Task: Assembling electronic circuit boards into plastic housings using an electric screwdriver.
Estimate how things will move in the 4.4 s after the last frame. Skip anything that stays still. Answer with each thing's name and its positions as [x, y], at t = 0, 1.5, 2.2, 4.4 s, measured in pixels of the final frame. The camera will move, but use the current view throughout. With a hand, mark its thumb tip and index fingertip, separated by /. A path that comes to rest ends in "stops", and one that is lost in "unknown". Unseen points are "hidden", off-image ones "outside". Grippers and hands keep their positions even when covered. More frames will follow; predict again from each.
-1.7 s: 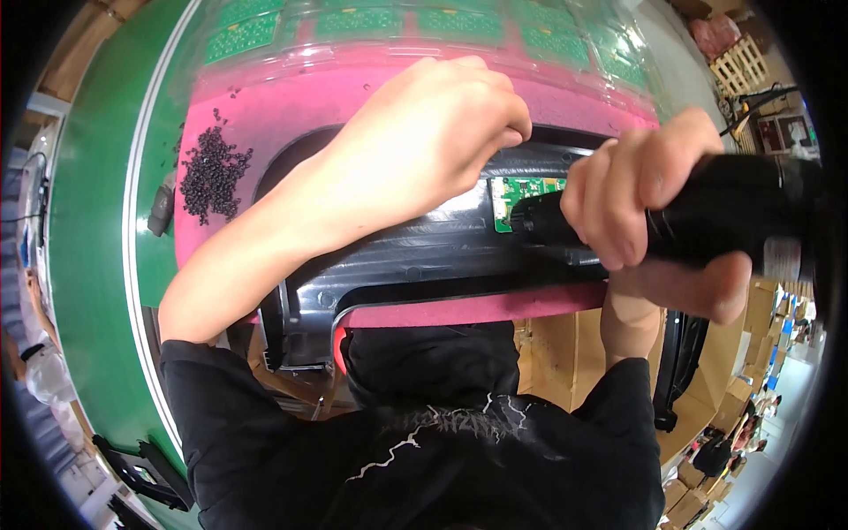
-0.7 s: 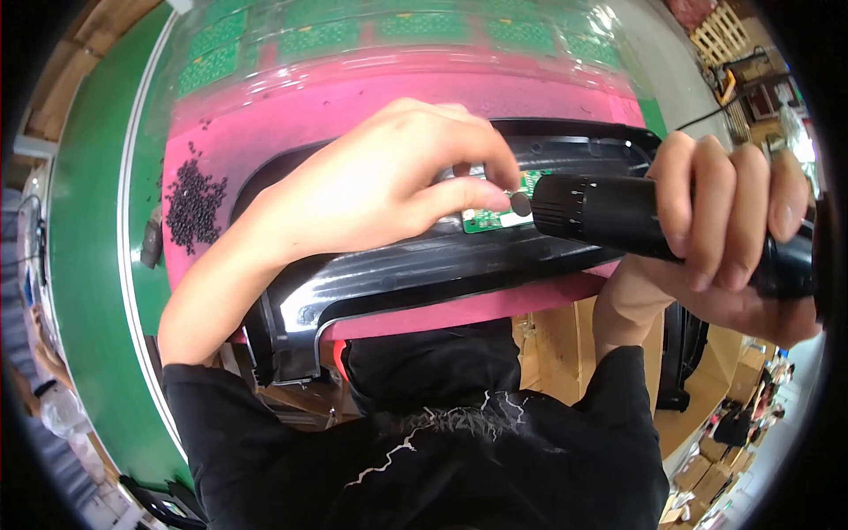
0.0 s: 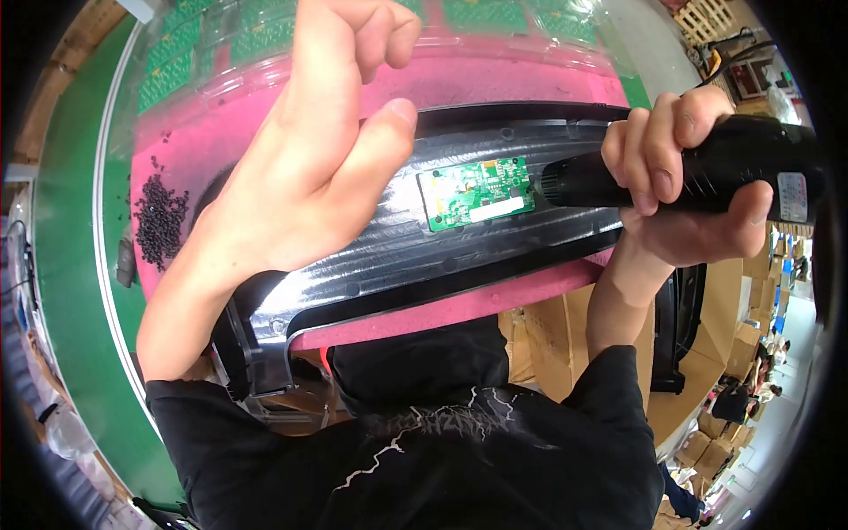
black electric screwdriver: [682, 170] [649, 86] stops
black plastic housing with mounted board: [431, 219] [563, 228] [487, 107] [92, 420]
black plastic housing: hidden [723, 359] [644, 308] [741, 259]
left hand: [379, 118]/[382, 52] [350, 129]/[382, 58] [118, 266]/[73, 235] outside
right hand: [775, 224]/[686, 123] [738, 177]/[728, 140] [651, 299]/[668, 298] [775, 310]/[774, 305]

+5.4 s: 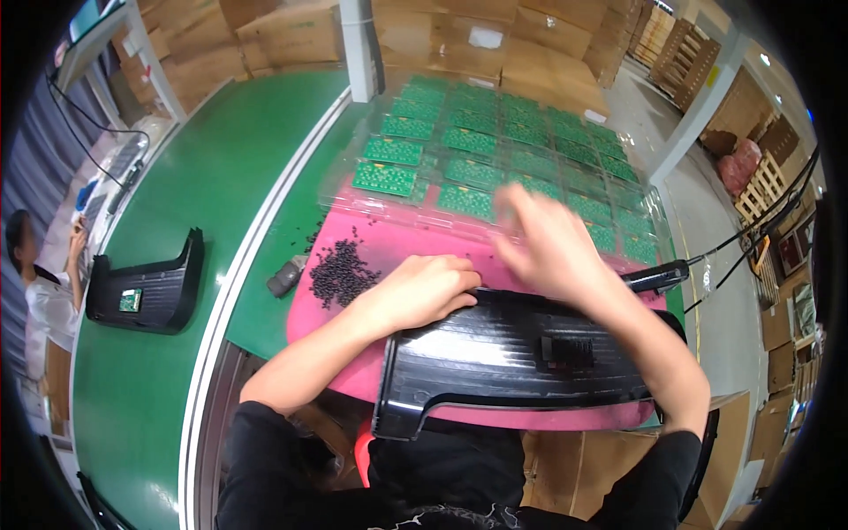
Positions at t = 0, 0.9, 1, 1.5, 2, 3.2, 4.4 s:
black electric screwdriver: [649, 278] [649, 278] [649, 278] [649, 278] [649, 278] [642, 277] [670, 308]
green circuit board: hidden [573, 255] [605, 275] [565, 360] [557, 359] [555, 349] [555, 349]
left hand: [469, 302]/[465, 288] [539, 321]/[538, 244] [562, 323]/[563, 250] [531, 376]/[549, 335] [517, 374]/[534, 336] [376, 269]/[383, 263] [568, 303]/[575, 291]
right hand: [503, 236]/[508, 207] [590, 278]/[606, 191] [623, 303]/[645, 224] [588, 380]/[600, 341] [582, 383]/[594, 343] [689, 248]/[686, 251] [741, 308]/[722, 277]

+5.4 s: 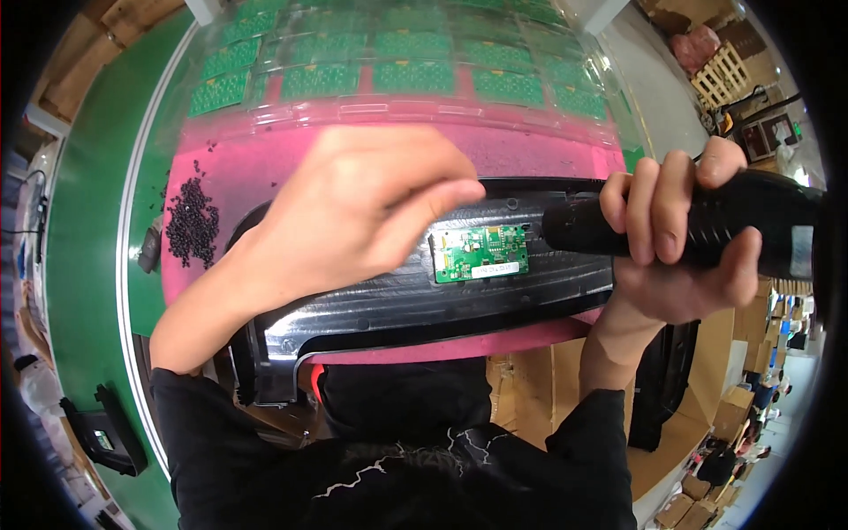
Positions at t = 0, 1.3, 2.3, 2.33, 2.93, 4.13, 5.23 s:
black electric screwdriver: [682, 223] [609, 214] [548, 163] [544, 159] [574, 220] [557, 232] [619, 274]
left hand: [452, 191]/[452, 182] [435, 263]/[425, 243] [434, 172]/[403, 176] [432, 168]/[403, 170] [431, 232]/[424, 216] [438, 174]/[412, 173] [448, 272]/[446, 244]
right hand: [765, 251]/[712, 164] [735, 230]/[674, 164] [531, 168]/[499, 117] [516, 163]/[489, 115] [737, 252]/[669, 159] [589, 287]/[517, 192] [741, 353]/[697, 247]

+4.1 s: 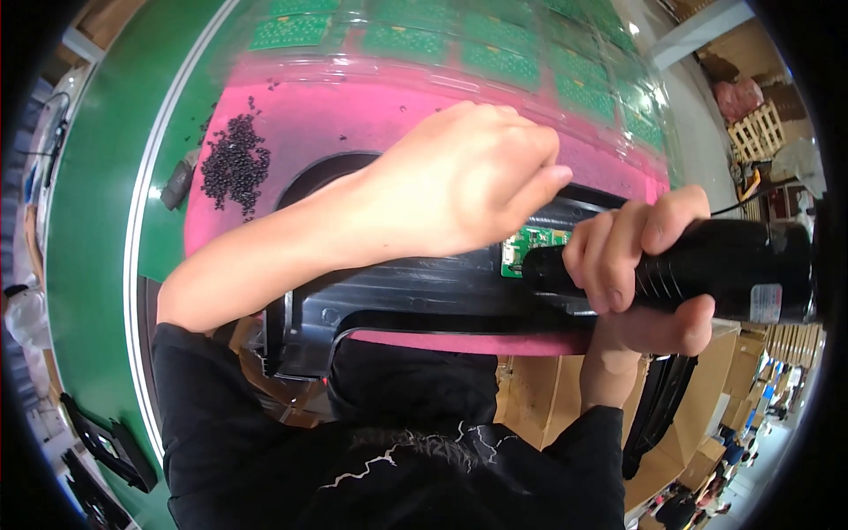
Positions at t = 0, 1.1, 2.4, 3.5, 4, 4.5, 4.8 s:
black electric screwdriver: [676, 269] [702, 314] [685, 224] [668, 183] stops
black plastic housing: [457, 278] [457, 278] [457, 278] [527, 205] [197, 214] [49, 245] [68, 317]
green circuit board: [530, 249] [530, 249] [530, 249] [443, 206] hidden hidden hidden
black plastic housing: hidden hidden hidden [621, 399] [618, 403] [636, 388] [651, 400]
left hand: [556, 178]/[525, 169] [539, 276]/[543, 249] [543, 209]/[541, 191] [237, 175]/[210, 111] [25, 293]/[16, 260] [40, 270]/[48, 254] [35, 286]/[41, 238]
right hand: [712, 323]/[657, 227] [769, 392]/[759, 306] [727, 198]/[710, 192] [608, 384]/[615, 376] [596, 379]/[603, 373] [637, 385]/[659, 376] [660, 395]/[665, 396]

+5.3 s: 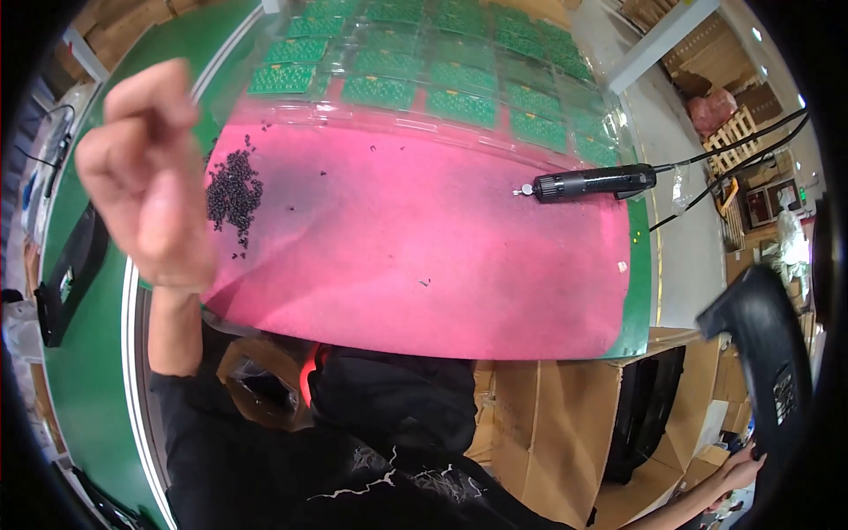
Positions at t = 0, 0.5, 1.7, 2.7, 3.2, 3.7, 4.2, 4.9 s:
black electric screwdriver: [591, 183] [591, 183] [591, 183] [591, 183] [591, 183] [591, 183] [591, 183] [595, 158]
black plastic housing: [771, 371] [499, 282] [462, 270] [441, 272] stops
green circuit board: [281, 79] [281, 79] [293, 42] [505, 254] [492, 262] [491, 258] stops
left hand: [171, 182]/[148, 163] [426, 213]/[434, 159] [397, 208]/[394, 188] [467, 271]/[485, 220] [448, 285]/[470, 233] [451, 284]/[469, 227] [275, 196]/[290, 148] [246, 202]/[254, 191]
right hand: [767, 455]/[754, 453] [625, 351]/[608, 353] [299, 74]/outside [533, 281]/[546, 230] [524, 289]/[533, 239] [525, 287]/[531, 235] [636, 229]/[645, 200] [653, 122]/[640, 109]

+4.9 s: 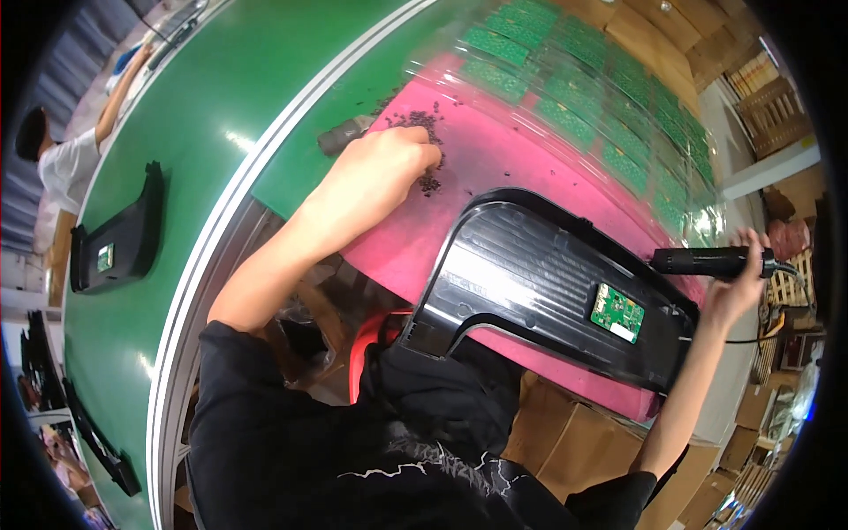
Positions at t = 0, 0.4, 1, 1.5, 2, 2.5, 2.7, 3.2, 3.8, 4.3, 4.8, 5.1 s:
black electric screwdriver: [709, 261] [730, 275] [731, 321] [734, 332] [732, 326] [736, 317] [736, 310] [732, 301] [732, 301] [727, 317] [722, 330] [722, 336]
left hand: [416, 168]/[427, 160] [539, 189]/[549, 179] [655, 302]/[657, 299] [633, 306]/[632, 294] [633, 313]/[633, 299] [626, 294]/[629, 281] [596, 311]/[598, 295] [570, 298]/[587, 291] [570, 297]/[583, 290] [585, 304]/[582, 290] [616, 318]/[621, 296] [613, 314]/[619, 296]
right hand: [757, 249]/[751, 233] [785, 282]/[768, 247] [782, 356]/[775, 319] [771, 408]/[775, 365] [764, 413]/[768, 368] [766, 373]/[751, 319] [763, 335]/[737, 290] [751, 307]/[727, 276] [748, 310]/[717, 279] [770, 353]/[752, 314] [759, 395]/[756, 362] [747, 419]/[753, 375]

